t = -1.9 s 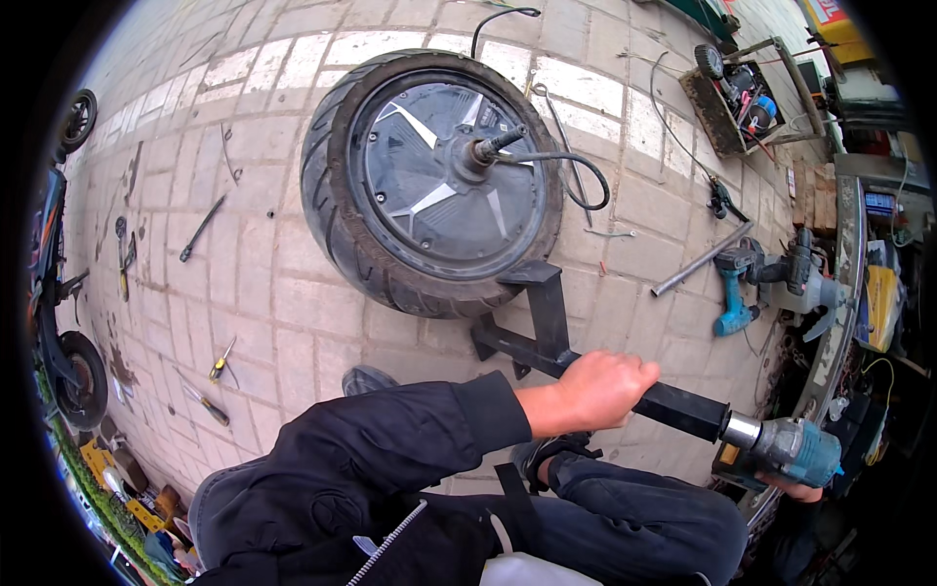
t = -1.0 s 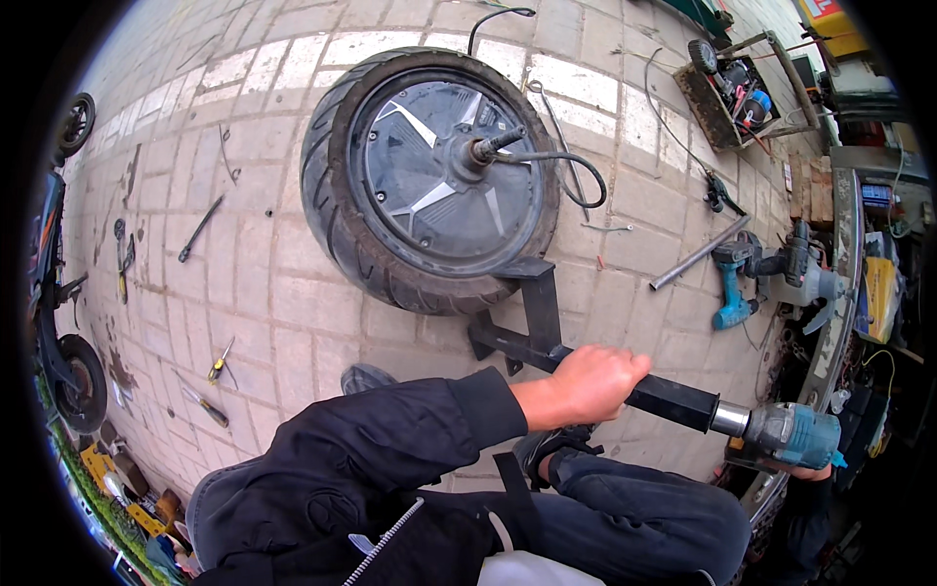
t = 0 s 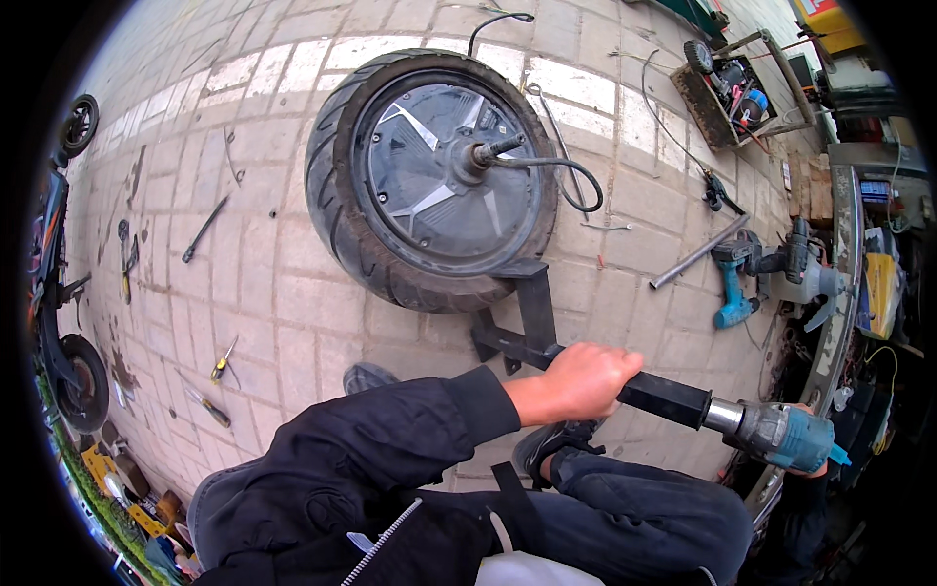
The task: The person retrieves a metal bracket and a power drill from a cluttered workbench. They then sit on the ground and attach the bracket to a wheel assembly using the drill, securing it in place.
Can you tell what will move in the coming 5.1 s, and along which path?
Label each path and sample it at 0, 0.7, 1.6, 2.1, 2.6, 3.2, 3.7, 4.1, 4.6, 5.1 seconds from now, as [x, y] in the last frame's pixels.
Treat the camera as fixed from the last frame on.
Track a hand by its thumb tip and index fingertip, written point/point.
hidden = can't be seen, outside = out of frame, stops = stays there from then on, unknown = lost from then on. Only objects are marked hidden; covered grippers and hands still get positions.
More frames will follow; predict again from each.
scooter wheel with hub motor and black tire: [432, 180] [435, 181] [421, 170] [417, 143] [519, 57] [519, 65] [430, 158] [427, 187] stops
black metal clamp bracket: [581, 368] [584, 367] [625, 290] [651, 232] [707, 210] [697, 228] [593, 332] [579, 363] stops
teal cordless impact wrench: [785, 438] [787, 431] [883, 292] hidden [853, 220] [846, 231] [833, 327] [779, 408] [779, 433] [778, 434]
left hand: [613, 395]/[620, 372] [420, 269]/[445, 259] [398, 249]/[413, 224] [359, 175]/[398, 160] [534, 10]/[500, 63] [537, 27]/[499, 66] [368, 227]/[382, 211] [375, 290]/[388, 252] [351, 292]/[362, 257] [350, 217]/[334, 208]

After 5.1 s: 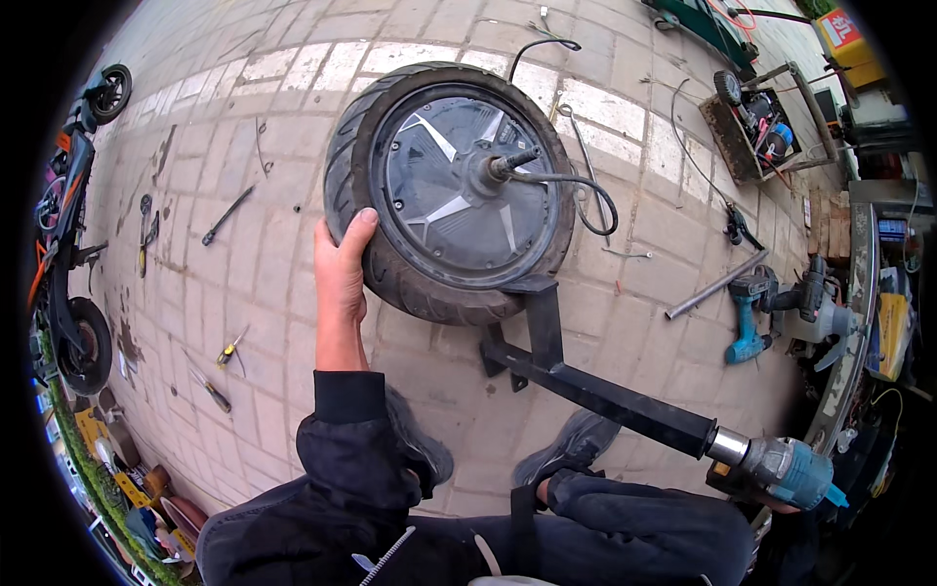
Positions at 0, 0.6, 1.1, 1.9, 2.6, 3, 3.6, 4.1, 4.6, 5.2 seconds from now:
black metal clamp bracket: [584, 390] [581, 388] [569, 384] [567, 386] [587, 387] [583, 359] [613, 331] [633, 302] stops
teal cordless impact wrench: [785, 470] [784, 467] [766, 466] [769, 463] [820, 462] [850, 436] [736, 418] [795, 424] [795, 424] hidden
left hand: [368, 211]/[354, 203] [370, 210]/[355, 203] [369, 207]/[355, 201] [365, 204]/[354, 200] [357, 185]/[337, 191] [676, 437]/[697, 347] [686, 346]/[680, 329] [683, 346]/[697, 323] [328, 171]/[339, 152] outside/[709, 32]
right hand: [745, 487]/[754, 464] [754, 473]/[760, 455] [741, 472]/[745, 447] [739, 472]/[739, 433] [791, 462]/[799, 423] [815, 454]/[825, 417] [707, 409]/[706, 403] [702, 362]/[726, 335] [604, 318]/[602, 315] [668, 84]/outside

